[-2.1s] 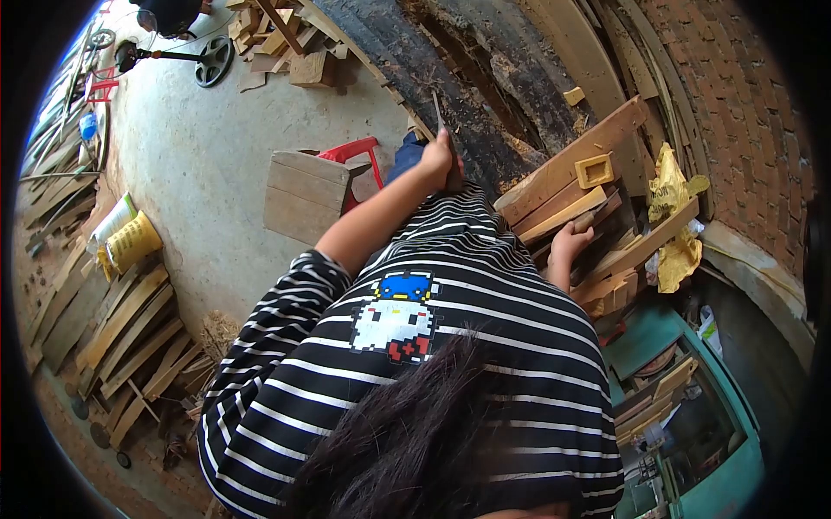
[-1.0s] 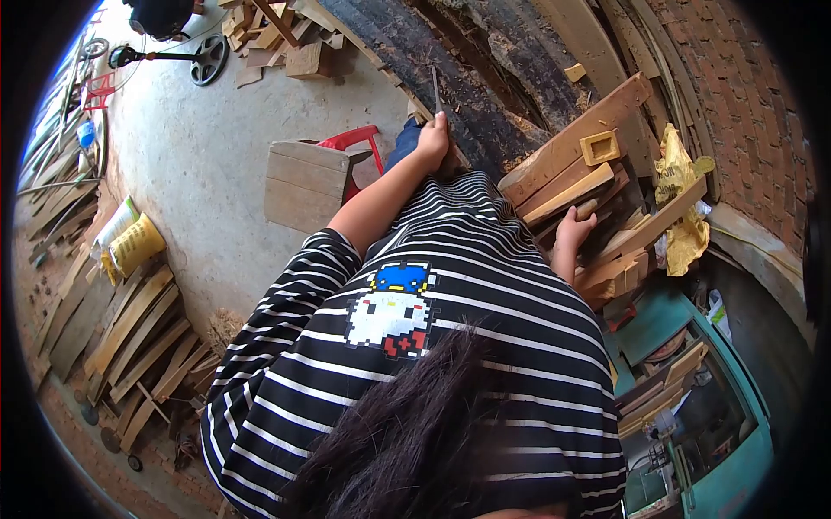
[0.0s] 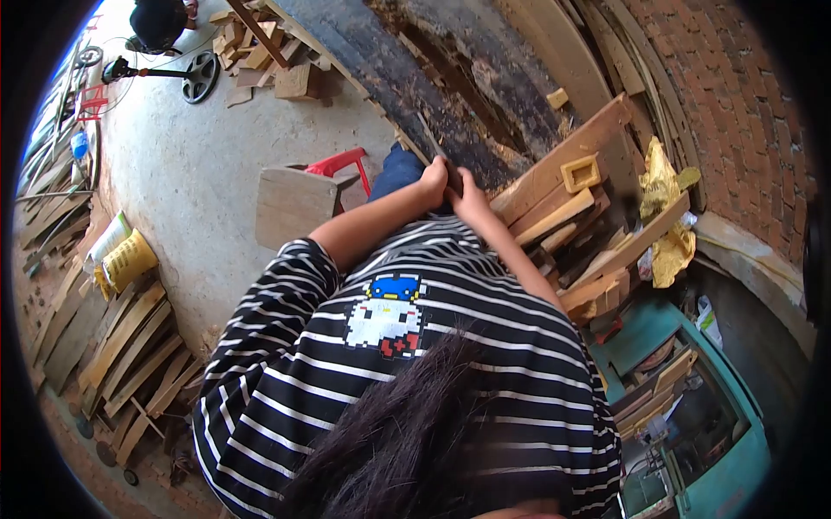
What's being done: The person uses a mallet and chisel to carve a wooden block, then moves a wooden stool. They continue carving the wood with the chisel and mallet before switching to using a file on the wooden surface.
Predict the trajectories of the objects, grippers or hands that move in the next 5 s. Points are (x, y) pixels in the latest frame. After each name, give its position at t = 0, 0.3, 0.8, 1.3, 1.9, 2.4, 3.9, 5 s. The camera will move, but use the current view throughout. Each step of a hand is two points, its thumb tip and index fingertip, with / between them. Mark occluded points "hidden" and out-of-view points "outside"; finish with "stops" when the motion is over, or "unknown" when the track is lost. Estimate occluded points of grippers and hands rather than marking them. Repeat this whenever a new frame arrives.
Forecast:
metal chisel with dark handle: (441, 160) (438, 150) (438, 147) (415, 107) (433, 142) (417, 121) (429, 151) (423, 151)
left hand: (439, 157)/(451, 169) (430, 132)/(446, 144) (434, 129)/(443, 140) (412, 94)/(418, 105) (432, 129)/(435, 140) (412, 105)/(413, 116) (428, 138)/(423, 145) (428, 144)/(421, 147)
right hand: (445, 187)/(458, 167) (446, 186)/(454, 151) (452, 184)/(455, 148) (427, 138)/(430, 108) (444, 173)/(449, 146) (426, 146)/(432, 123) (437, 182)/(443, 157) (423, 184)/(434, 155)

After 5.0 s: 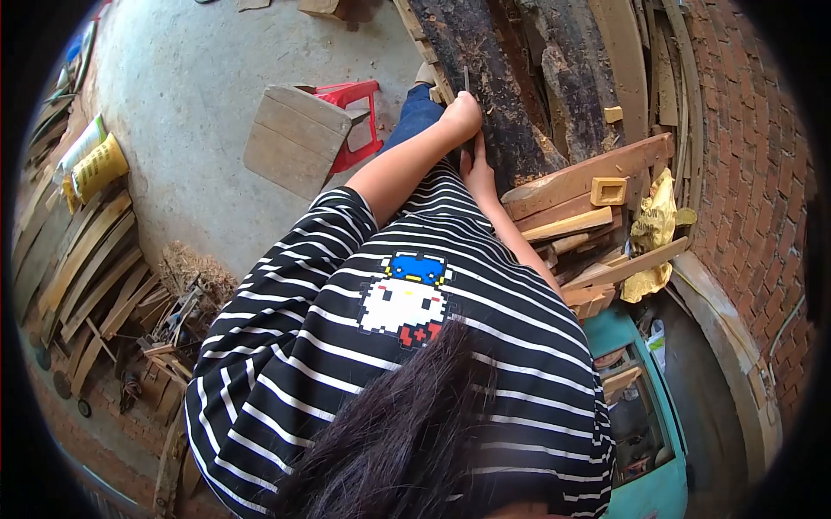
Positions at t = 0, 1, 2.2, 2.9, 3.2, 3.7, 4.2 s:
metal chisel with dark handle: (469, 117) (491, 118) (494, 119) (505, 118) (509, 115) (503, 109) (503, 112)
left hand: (474, 110)/(465, 110) (498, 111)/(482, 123) (500, 111)/(484, 117) (510, 114)/(495, 122) (514, 107)/(510, 122) (507, 105)/(501, 115) (509, 109)/(496, 120)
right hand: (462, 153)/(482, 127) (500, 156)/(508, 130) (501, 158)/(511, 133) (514, 158)/(523, 134) (521, 158)/(528, 133) (518, 150)/(524, 126) (511, 151)/(520, 127)

